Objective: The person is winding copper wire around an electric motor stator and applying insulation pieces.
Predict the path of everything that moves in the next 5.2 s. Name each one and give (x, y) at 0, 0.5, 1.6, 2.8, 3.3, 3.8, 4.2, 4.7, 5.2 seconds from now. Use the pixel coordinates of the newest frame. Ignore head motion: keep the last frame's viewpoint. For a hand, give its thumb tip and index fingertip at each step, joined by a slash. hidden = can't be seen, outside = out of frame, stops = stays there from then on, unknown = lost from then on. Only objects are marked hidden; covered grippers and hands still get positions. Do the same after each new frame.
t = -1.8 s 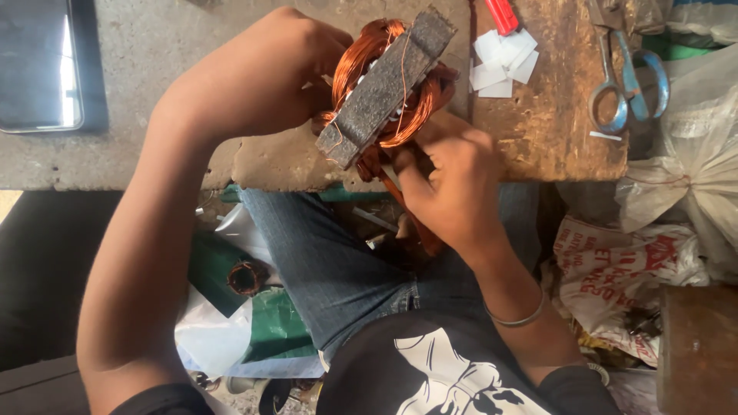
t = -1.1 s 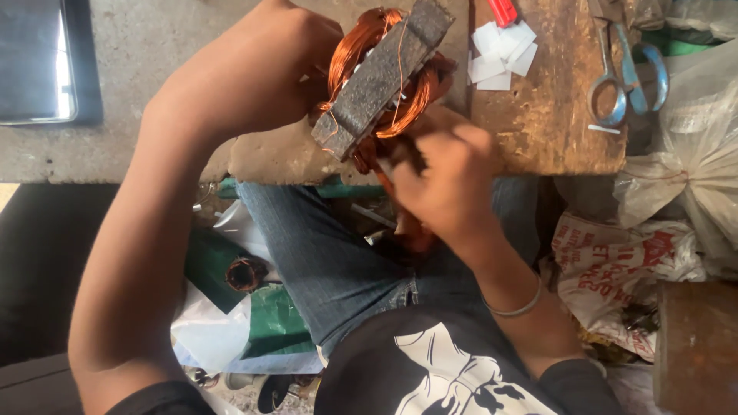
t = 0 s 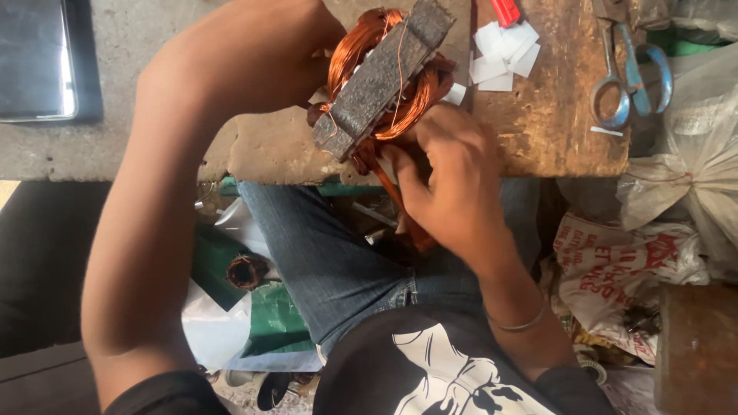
small white insulation piece: (455, 93) (455, 93) (455, 93) (455, 93) (455, 93) (455, 93) (455, 93) (441, 119) (474, 181)
left hand: (331, 60)/(332, 66) (337, 86)/(344, 77) (323, 85)/(332, 77) (328, 93)/(345, 72) (332, 89)/(345, 70) (338, 91)/(349, 64) (340, 85)/(346, 67) (323, 84)/(343, 48) (281, 192)/(257, 194)
right hand: (399, 151)/(411, 147) (398, 149)/(408, 142) (400, 159)/(405, 149) (398, 153)/(404, 143) (383, 163)/(390, 152) (396, 170)/(389, 149) (407, 166)/(390, 144) (458, 155)/(453, 125) (498, 180)/(493, 181)

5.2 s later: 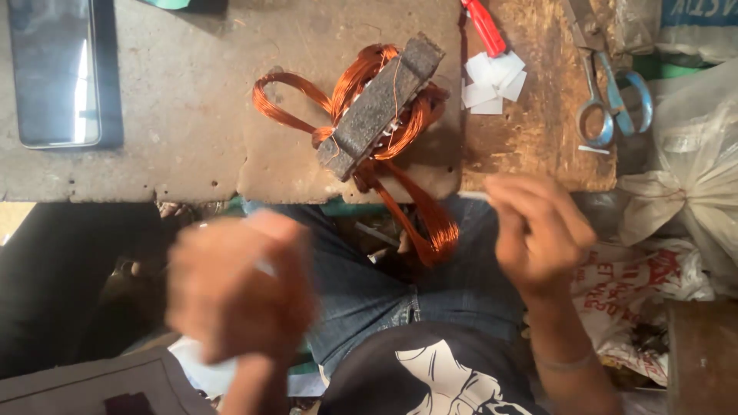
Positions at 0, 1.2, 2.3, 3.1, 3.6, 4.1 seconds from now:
left hand: (295, 205)/(274, 207) (324, 105)/(331, 97) (319, 112)/(344, 92) (318, 114)/(345, 91) (321, 112)/(343, 89) (317, 113)/(332, 95)
right hand: (496, 194)/(491, 195) (399, 159)/(407, 157) (404, 167)/(406, 166) (413, 170)/(407, 162) (410, 172)/(391, 156) (408, 179)/(388, 165)

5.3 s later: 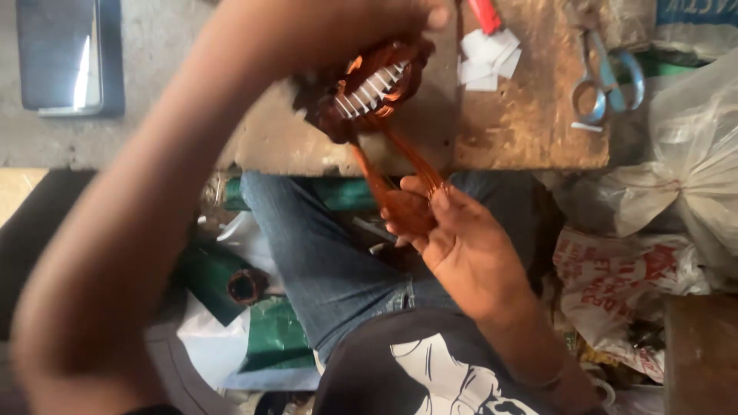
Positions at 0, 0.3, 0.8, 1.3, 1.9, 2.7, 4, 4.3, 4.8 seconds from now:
motor stator with copper windings: (363, 75) (374, 53) hidden hidden (338, 94) (335, 98) (357, 94) (349, 90) (349, 90)
loose copper wire coil: (399, 184) (409, 161) (408, 179) (414, 184) (433, 197) (446, 192) (477, 162) (472, 183) (485, 211)
left hand: (428, 21)/(388, 24) (391, 35)/(377, 10) unknown
right hand: (444, 196)/(407, 188) (475, 158)/(425, 145) (478, 201)/(456, 211) (489, 230)/(467, 250) (523, 239)/(489, 256) (543, 220)/(508, 233) (591, 187)/(569, 208) (488, 244)/(498, 230) (544, 237)/(535, 223)

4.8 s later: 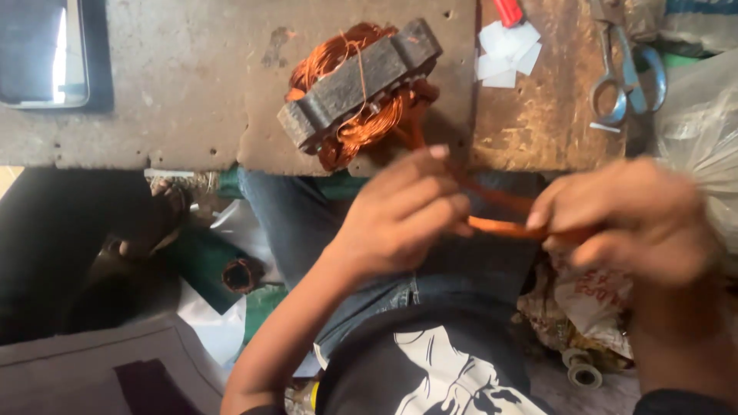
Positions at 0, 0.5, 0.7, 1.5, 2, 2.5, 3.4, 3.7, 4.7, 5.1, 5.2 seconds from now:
motor stator with copper windings: (360, 86) (360, 86) (360, 86) (381, 96) (389, 103) (392, 102) (379, 102) (378, 100) (376, 104) (381, 105) (382, 105)
loose copper wire coil: (496, 213) (496, 195) (453, 177) (448, 127) (441, 160) (462, 153) (470, 114) (473, 121) (462, 139) (470, 143) (472, 141)
left hand: (469, 226)/(462, 204) (436, 176)/(428, 168) (427, 166)/(424, 162) (335, 140)/(281, 67) (361, 122)/(366, 122) (363, 117)/(378, 114) (351, 74)/(352, 99) (365, 111)/(362, 100) (343, 84)/(333, 92) (366, 98)/(356, 79) (365, 101)/(350, 88)
right hand: (556, 242)/(547, 227) (577, 174)/(569, 148) (483, 142)/(476, 120) (495, 110)/(473, 95) (466, 124)/(462, 105) (507, 110)/(493, 105) (426, 150)/(426, 131) (421, 143)/(438, 142) (419, 148)/(427, 146) (409, 159)/(426, 162) (414, 152)/(429, 158)

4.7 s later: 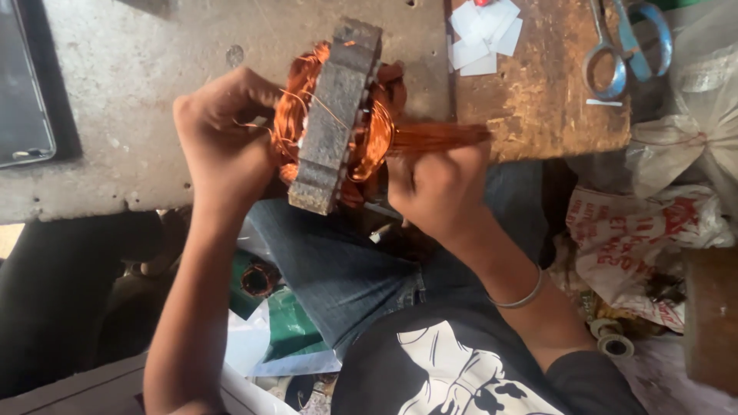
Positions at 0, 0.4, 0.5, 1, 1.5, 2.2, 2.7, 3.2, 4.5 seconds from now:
loose copper wire coil: (438, 137) (449, 140) (451, 138) (450, 136) (447, 131) (449, 124) (453, 123) (449, 127) (448, 118)
left hand: (296, 100)/(285, 112) (317, 116)/(301, 97) (319, 117)/(299, 107) (316, 127)/(322, 101) (316, 116)/(310, 102) (312, 120)/(319, 92) (311, 123)/(312, 97) (299, 130)/(322, 100) (299, 126)/(316, 98)
right hand: (394, 153)/(401, 150) (385, 166)/(405, 166) (389, 158)/(407, 162) (388, 154)/(405, 161) (386, 157)/(410, 175) (394, 160)/(413, 171) (387, 167)/(411, 170) (368, 167)/(393, 156) (382, 166)/(394, 157)

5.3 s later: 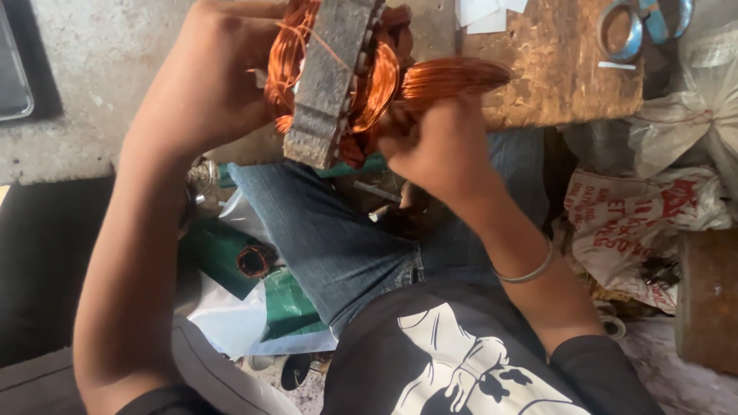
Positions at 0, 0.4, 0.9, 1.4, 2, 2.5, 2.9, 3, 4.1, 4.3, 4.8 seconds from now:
motor stator with copper windings: (332, 68) (345, 65) (329, 58) (314, 57) (316, 65) (303, 66) (319, 75) (313, 71) (303, 70) (306, 71) (322, 69)
loose copper wire coil: (454, 80) (457, 87) (441, 75) (436, 67) (439, 80) (431, 71) (438, 83) (439, 73) (431, 76) (431, 75) (439, 75)
left hand: (303, 81)/(303, 57) (304, 83)/(316, 50) (301, 84)/(312, 38) (292, 78)/(298, 50) (299, 85)/(298, 58) (288, 70)/(296, 53) (292, 87)/(308, 66) (293, 83)/(301, 61) (282, 68)/(290, 60) (287, 82)/(279, 69) (299, 72)/(295, 57)
right hand: (379, 134)/(404, 133) (387, 136)/(401, 114) (377, 103)/(414, 119) (367, 113)/(403, 119) (364, 143)/(386, 111) (370, 117)/(385, 107) (379, 141)/(401, 128) (373, 123)/(409, 133) (378, 146)/(401, 134) (368, 130)/(398, 133) (371, 118)/(394, 121)

